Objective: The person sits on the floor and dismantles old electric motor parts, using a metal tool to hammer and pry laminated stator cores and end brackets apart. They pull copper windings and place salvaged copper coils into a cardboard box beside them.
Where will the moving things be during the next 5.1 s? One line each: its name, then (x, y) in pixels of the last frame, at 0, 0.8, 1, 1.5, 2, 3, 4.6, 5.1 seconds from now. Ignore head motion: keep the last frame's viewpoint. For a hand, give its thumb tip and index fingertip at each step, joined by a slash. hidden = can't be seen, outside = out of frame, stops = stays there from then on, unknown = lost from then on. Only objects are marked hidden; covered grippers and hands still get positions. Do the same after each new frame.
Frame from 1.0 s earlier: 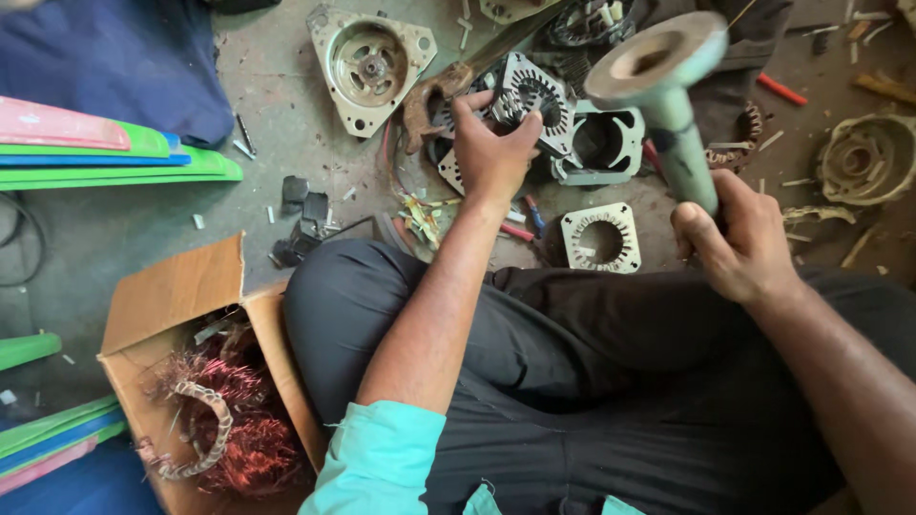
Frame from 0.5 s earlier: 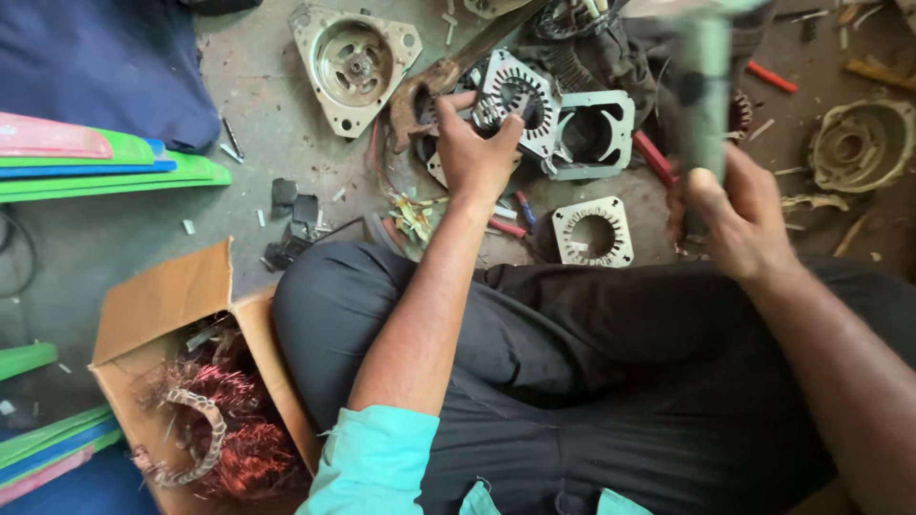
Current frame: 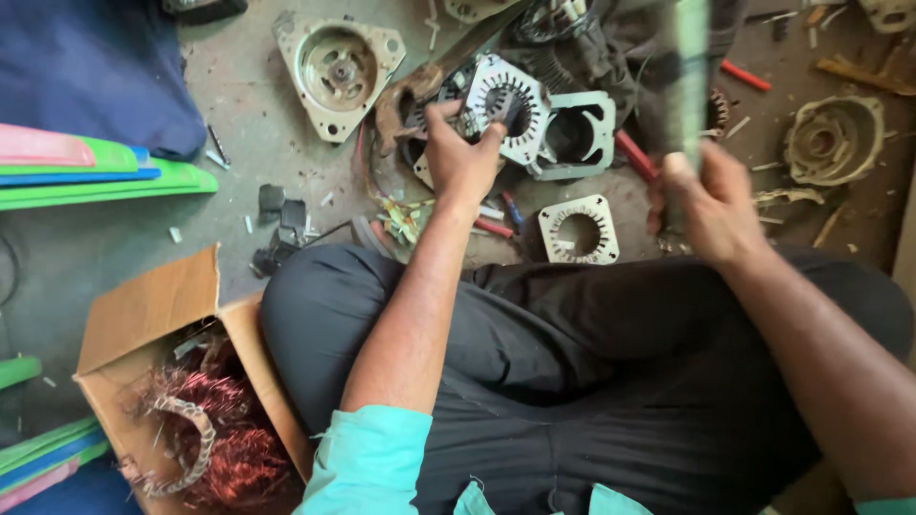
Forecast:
flanged metal shaft tool: (686, 93) (634, 116) (644, 108) (611, 119) (629, 119) (637, 129) (689, 85) hidden
left hand: (500, 121)/(460, 100) (500, 121)/(463, 102) (501, 124)/(473, 107) (500, 118)/(470, 93) (496, 118)/(474, 91) (496, 119)/(463, 78) (486, 103)/(455, 83) (477, 117)/(418, 37)
right hand: (667, 159)/(662, 170) (634, 187)/(655, 172) (643, 169)/(653, 187) (625, 186)/(649, 187) (629, 177)/(643, 194) (625, 197)/(636, 186) (675, 158)/(677, 148) unknown

